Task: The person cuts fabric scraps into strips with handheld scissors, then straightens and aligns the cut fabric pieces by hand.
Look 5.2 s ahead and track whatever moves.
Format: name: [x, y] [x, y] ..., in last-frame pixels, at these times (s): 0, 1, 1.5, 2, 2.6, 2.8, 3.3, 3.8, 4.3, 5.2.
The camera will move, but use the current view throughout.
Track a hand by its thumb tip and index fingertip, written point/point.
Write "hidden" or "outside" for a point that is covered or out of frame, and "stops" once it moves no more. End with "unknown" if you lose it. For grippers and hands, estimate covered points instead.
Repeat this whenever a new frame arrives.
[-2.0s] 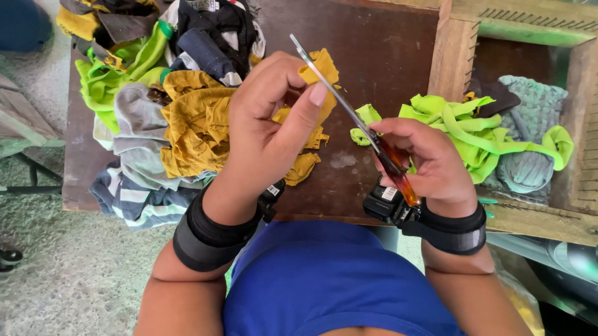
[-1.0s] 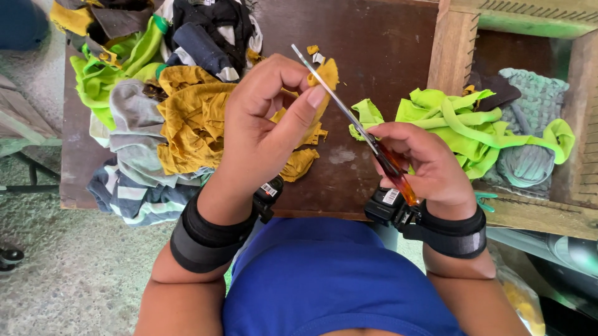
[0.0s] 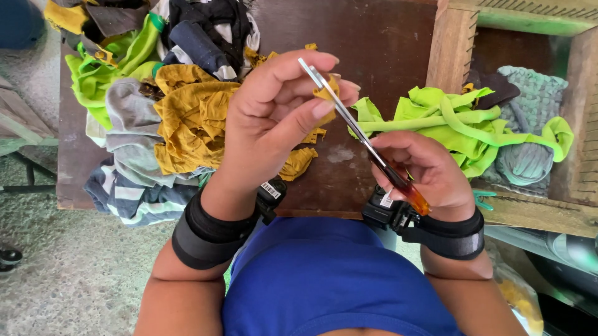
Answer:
orange-handled scissors: [374, 153] [358, 134] [360, 127] [366, 133] [365, 113] [372, 85] [350, 80] [353, 68] [323, 64] [323, 64]
mustard yellow fabric strip: [327, 91] [310, 77] [305, 74] [309, 80] [308, 78] [299, 82] [328, 92] [356, 107] [360, 112] [370, 114]
lime green fabric strip: [366, 116] [366, 116] [366, 116] [366, 116] [366, 116] [366, 116] [366, 116] [366, 116] [366, 116] [463, 108]
left hand: [323, 106]/[325, 68] [313, 88]/[317, 82] [303, 89]/[299, 110] [308, 87]/[307, 112] [305, 86]/[311, 104] [291, 83]/[301, 107] [318, 99]/[329, 113] [349, 115]/[359, 125] [354, 118]/[363, 131] [363, 119]/[370, 134]
right hand: [388, 200]/[372, 147] [389, 175]/[364, 134] [382, 167]/[368, 126] [376, 188]/[360, 137] [375, 170]/[364, 126] [370, 124]/[364, 90] [336, 111]/[343, 104] [324, 121]/[325, 114] [343, 114]/[344, 105] [507, 70]/[502, 72]

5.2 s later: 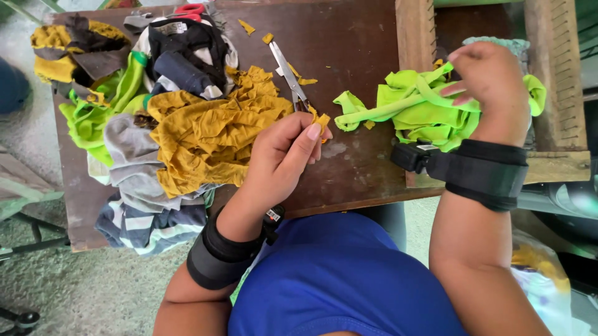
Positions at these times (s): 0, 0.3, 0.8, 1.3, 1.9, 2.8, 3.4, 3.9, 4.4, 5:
mustard yellow fabric strip: [321, 121] [333, 122] [344, 99] [296, 105] [287, 121] [301, 132] [305, 157] [302, 155] [296, 179] [305, 136]
lime green fabric strip: [411, 101] [400, 97] [348, 87] [295, 84] [282, 104] [292, 119] [310, 121] [317, 147] [318, 139] [332, 128]
left hand: [315, 127]/[326, 140] [328, 128]/[335, 142] [341, 114]/[348, 113] [297, 117]/[303, 108] [295, 129]/[300, 105] [307, 137]/[289, 89] [300, 111]/[310, 91] [294, 107]/[309, 89] [278, 69]/[276, 44] [294, 137]/[311, 120]
right hand: [454, 56]/[451, 58] [431, 49]/[425, 55] [359, 92]/[353, 82] [317, 103]/[306, 83] [307, 126]/[293, 115] [316, 137]/[299, 120] [320, 171]/[323, 136] [315, 160]/[318, 144] [339, 198]/[341, 191] [344, 133]/[341, 113]

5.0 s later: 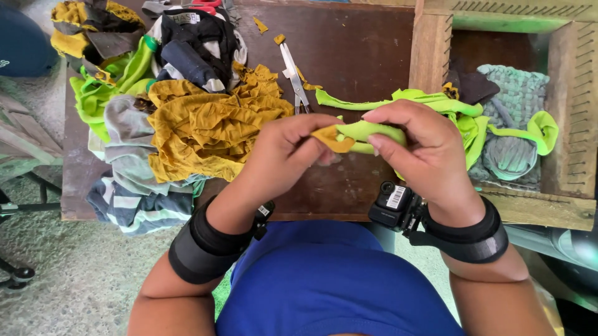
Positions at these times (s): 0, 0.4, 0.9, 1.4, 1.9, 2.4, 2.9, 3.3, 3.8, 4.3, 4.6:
mustard yellow fabric strip: [332, 139] [315, 120] [317, 122] [311, 105] [364, 126] [366, 124] [373, 142] [372, 130] [340, 137] stops
lime green fabric strip: [366, 133] [344, 138] [346, 149] [347, 131] [352, 149] [347, 150] [349, 140] [352, 151] [343, 142] [339, 130] [330, 129]
left hand: [321, 139]/[340, 125] [318, 131]/[327, 137] [339, 138]/[342, 133] [325, 121]/[329, 105] [343, 150]/[361, 124] [344, 143]/[351, 123] [346, 148]/[356, 137] [340, 153]/[351, 142] [323, 133]/[328, 123] [328, 127]/[329, 121] [330, 134]/[327, 125]
right hand: [372, 141]/[372, 121] [354, 139]/[352, 131] [357, 141]/[351, 140] [359, 122]/[351, 125] [355, 120]/[347, 118] [367, 146]/[354, 134] [365, 145]/[374, 137] [371, 133]/[378, 131] [364, 146]/[356, 143] [347, 145]/[358, 136] [341, 149]/[351, 138]

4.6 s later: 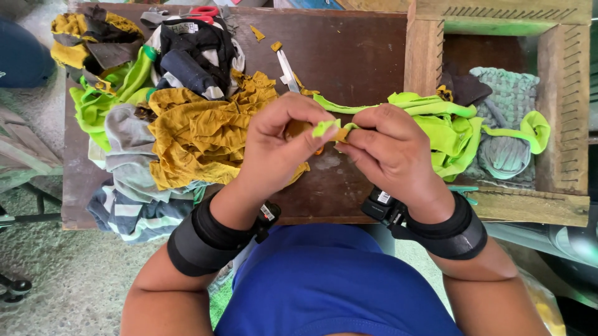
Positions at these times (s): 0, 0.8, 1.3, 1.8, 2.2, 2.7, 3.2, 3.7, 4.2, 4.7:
mustard yellow fabric strip: [340, 135] [352, 145] [319, 148] [339, 145] [333, 145] [346, 147] [346, 149] [344, 150] [340, 150] [340, 145]
lime green fabric strip: [328, 128] [358, 132] [360, 139] [341, 146] [335, 144] [353, 128] [353, 128] [351, 128] [346, 129] [339, 129]
left hand: [328, 132]/[325, 124] [347, 162]/[362, 156] [353, 147]/[351, 140] [337, 158]/[334, 140] [327, 157]/[325, 138] [337, 170]/[340, 175] [339, 176]/[337, 184] [337, 177]/[335, 185] [332, 177]/[332, 180] [325, 151]/[325, 118]
right hand: [340, 148]/[349, 136] [360, 151]/[356, 144] [348, 156]/[355, 141] [343, 152]/[343, 149] [338, 150]/[335, 145] [387, 127]/[375, 118] [385, 125]/[374, 117] [380, 127]/[370, 118] [373, 129]/[363, 124] [361, 137]/[353, 131]

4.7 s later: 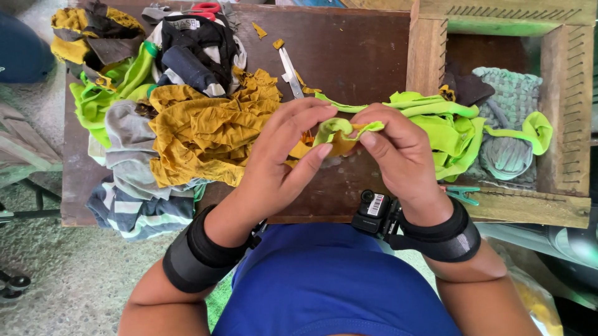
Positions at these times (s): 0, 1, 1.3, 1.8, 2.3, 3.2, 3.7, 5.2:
mustard yellow fabric strip: [342, 144] [330, 113] [231, 71] [265, 137] hidden hidden hidden hidden
lime green fabric strip: [341, 128] [346, 140] [436, 91] [295, 100] [308, 141] stops
bunch of mustard yellow fabric: [206, 132] [206, 132] [206, 132] [210, 115] [215, 97] [151, 100] [168, 123] [45, 123]
left hand: [327, 151]/[328, 117] [322, 123]/[326, 121] [237, 97]/[230, 93] [253, 141]/[254, 134] [205, 104]/[206, 76] [164, 97]/[143, 67] [170, 107]/[124, 74] [49, 147]/[10, 135]
right hand: [363, 136]/[355, 130] [364, 131]/[372, 102] [470, 77]/[475, 59] [316, 104]/[309, 76] [246, 154]/[230, 89] [252, 135]/[250, 113] [260, 113]/[250, 104] unknown

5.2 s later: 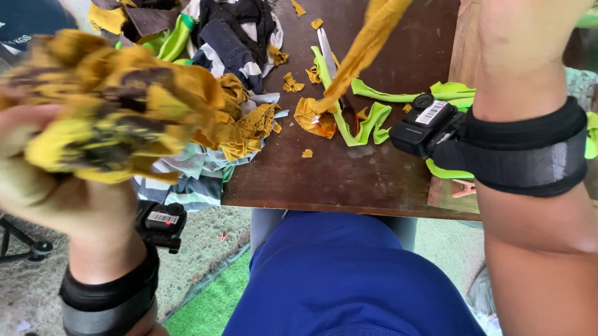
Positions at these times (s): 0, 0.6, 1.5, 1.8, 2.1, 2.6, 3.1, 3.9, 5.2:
mustard yellow fabric strip: hidden [386, 46] [205, 71] [283, 104] [311, 120] [348, 74] [336, 41] [377, 100] [338, 129]
bunch of mustard yellow fabric: [121, 107] [267, 152] stops
left hand: [112, 130]/[78, 116] [256, 142]/[266, 107] [164, 89]/[131, 31] [234, 106]/[187, 37] [325, 145]/[328, 76] [283, 102]/[296, 64] [204, 44]/[204, 42] [337, 110]/[338, 98] [347, 129]/[347, 112]

